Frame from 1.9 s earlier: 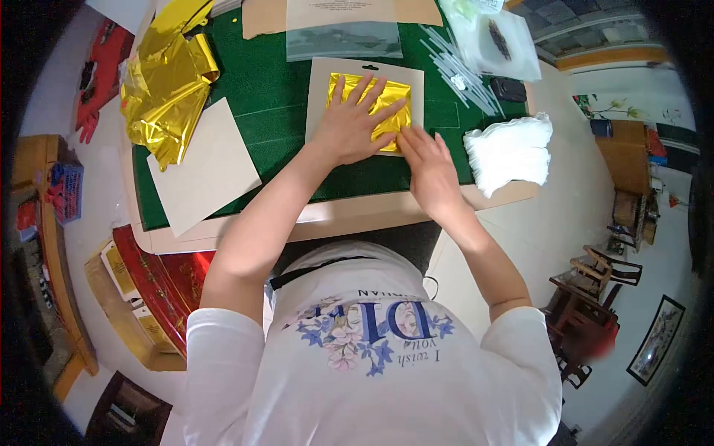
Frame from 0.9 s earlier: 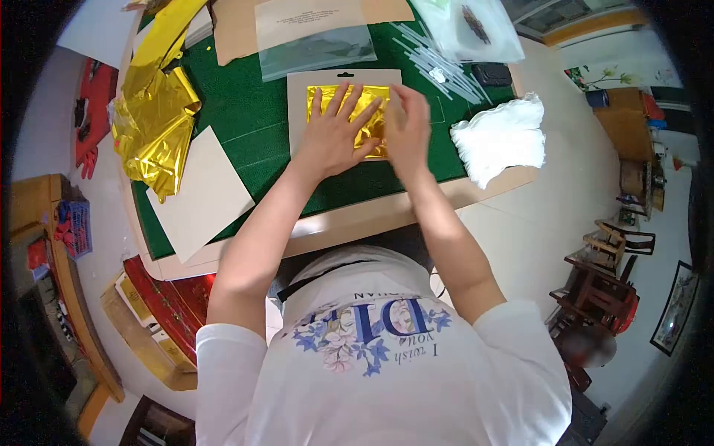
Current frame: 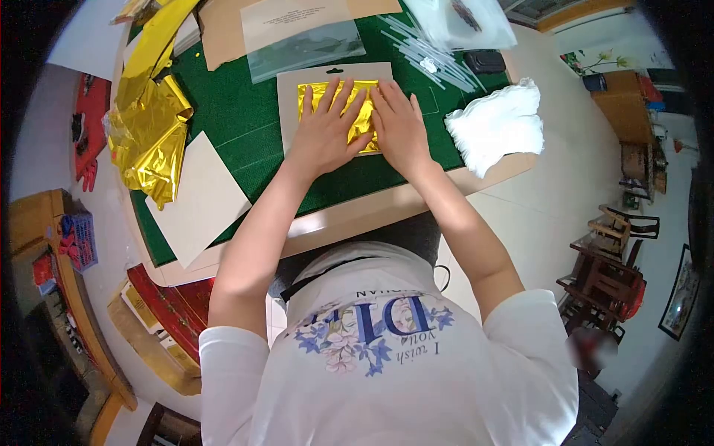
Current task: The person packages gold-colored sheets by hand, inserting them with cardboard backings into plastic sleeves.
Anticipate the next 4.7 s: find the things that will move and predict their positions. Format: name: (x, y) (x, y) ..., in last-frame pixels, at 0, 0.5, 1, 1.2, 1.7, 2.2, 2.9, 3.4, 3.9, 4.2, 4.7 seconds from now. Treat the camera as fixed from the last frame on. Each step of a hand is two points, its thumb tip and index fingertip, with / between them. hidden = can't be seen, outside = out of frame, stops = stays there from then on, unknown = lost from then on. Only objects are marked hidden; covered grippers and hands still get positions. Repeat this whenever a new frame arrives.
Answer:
folded gold foil sheet: (341, 118) (340, 119) (344, 116) (345, 115) (357, 119) (376, 115) (349, 143) (345, 143) (349, 142) (354, 145) (355, 149)
cardboard backing with hang slot: (335, 76) (335, 76) (335, 75) (336, 75) (350, 77) (376, 72) (339, 100) (348, 93) (355, 90) (358, 94) (361, 95)
clear plastic sleeve: (301, 35) (301, 35) (301, 35) (301, 35) (298, 28) (299, 40) (316, 61) (310, 63) (311, 63) (310, 65) (304, 68)
left hand: (367, 132)/(364, 91) (344, 130)/(340, 95) unknown
right hand: (378, 113)/(375, 89) (379, 114)/(383, 87) (384, 103)/(393, 112) (378, 104)/(378, 105) (394, 114)/(389, 109) (413, 114)/(409, 108) (383, 132)/(378, 129) (376, 129)/(373, 128) (377, 124)/(377, 127) (384, 127)/(383, 130) (382, 131)/(384, 134)

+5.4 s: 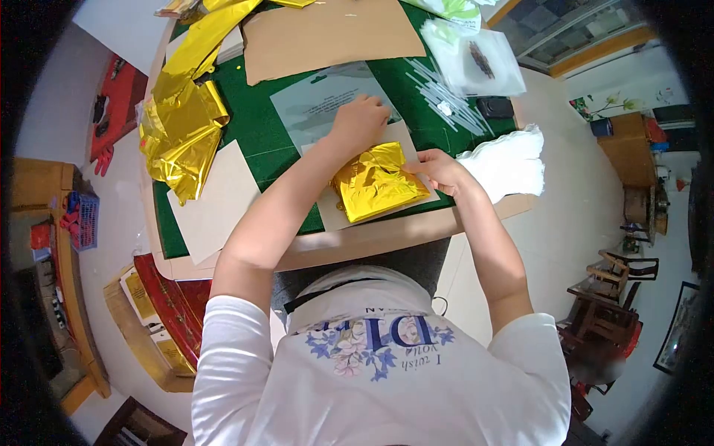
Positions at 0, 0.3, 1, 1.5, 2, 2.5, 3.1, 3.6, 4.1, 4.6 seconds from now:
folded gold foil sheet: (378, 183) (378, 180) (368, 171) stops
cardboard backing with hang slot: (388, 134) (390, 131) (357, 128) stops
left hand: (382, 119)/(382, 118) (383, 127)/(384, 124) (302, 146)/(302, 133) (319, 166)/(316, 161) (318, 161)/(317, 157) (323, 159)/(330, 158) (322, 166)/(334, 164) (324, 163)/(326, 168) (328, 161)/(319, 158) (324, 173)/(316, 157)
right hand: (402, 166)/(401, 169) (400, 164)/(399, 166) (406, 158)/(417, 145) (351, 171)/(340, 147) (350, 169)/(339, 146) (346, 172)/(335, 149) stops

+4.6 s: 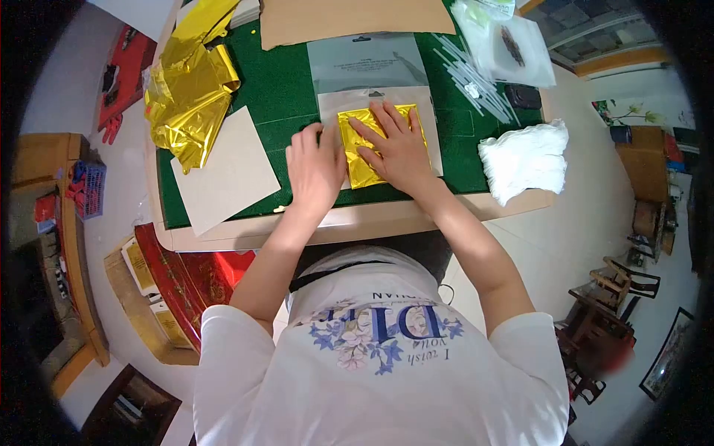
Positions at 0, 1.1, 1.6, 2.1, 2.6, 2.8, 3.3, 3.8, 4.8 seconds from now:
left hand: (339, 146)/(332, 128) (339, 193)/(354, 179) (337, 194)/(345, 180) (339, 188)/(344, 180) (342, 185)/(347, 176) (344, 185)/(353, 174) (344, 183)/(358, 172) (336, 196)/(349, 180) (340, 164)/(344, 144)

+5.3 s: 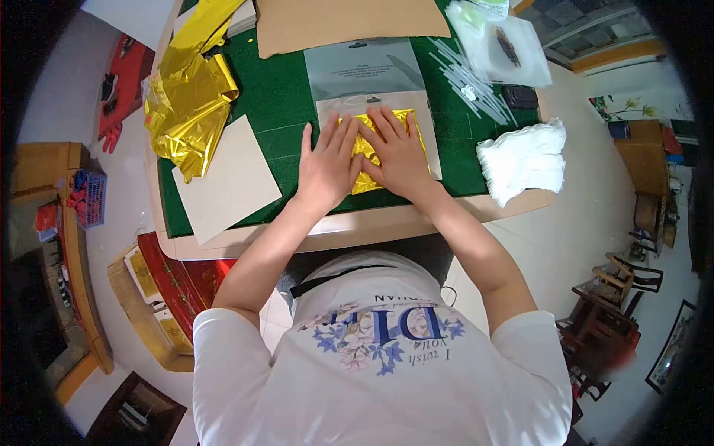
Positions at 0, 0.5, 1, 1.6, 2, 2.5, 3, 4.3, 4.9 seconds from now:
folded gold foil sheet: (382, 151) (385, 151) (373, 167) (373, 167) (373, 167) (374, 152) (369, 130) (372, 124) (371, 125)
cardboard backing with hang slot: (374, 105) (374, 105) (374, 105) (374, 105) (374, 105) (361, 105) (360, 88) stops
clear plastic sleeve: (364, 75) (364, 75) (368, 88) (361, 106) (365, 132) (366, 135) (365, 116) (366, 109) (364, 109)
left hand: (356, 154)/(351, 123) (353, 158)/(350, 126) (308, 121)/(298, 107) (310, 141)/(310, 151) (314, 174)/(318, 185) (330, 190)/(327, 184) (359, 179)/(357, 166) (375, 161)/(376, 144) (378, 168)/(378, 145)
right hand: (360, 157)/(358, 122) (430, 102)/(437, 94) (426, 120)/(426, 122) (425, 141)/(424, 141) (430, 171)/(429, 168) (421, 195)/(430, 153) (414, 180)/(412, 170) (397, 188)/(389, 160) (437, 167)/(436, 154)

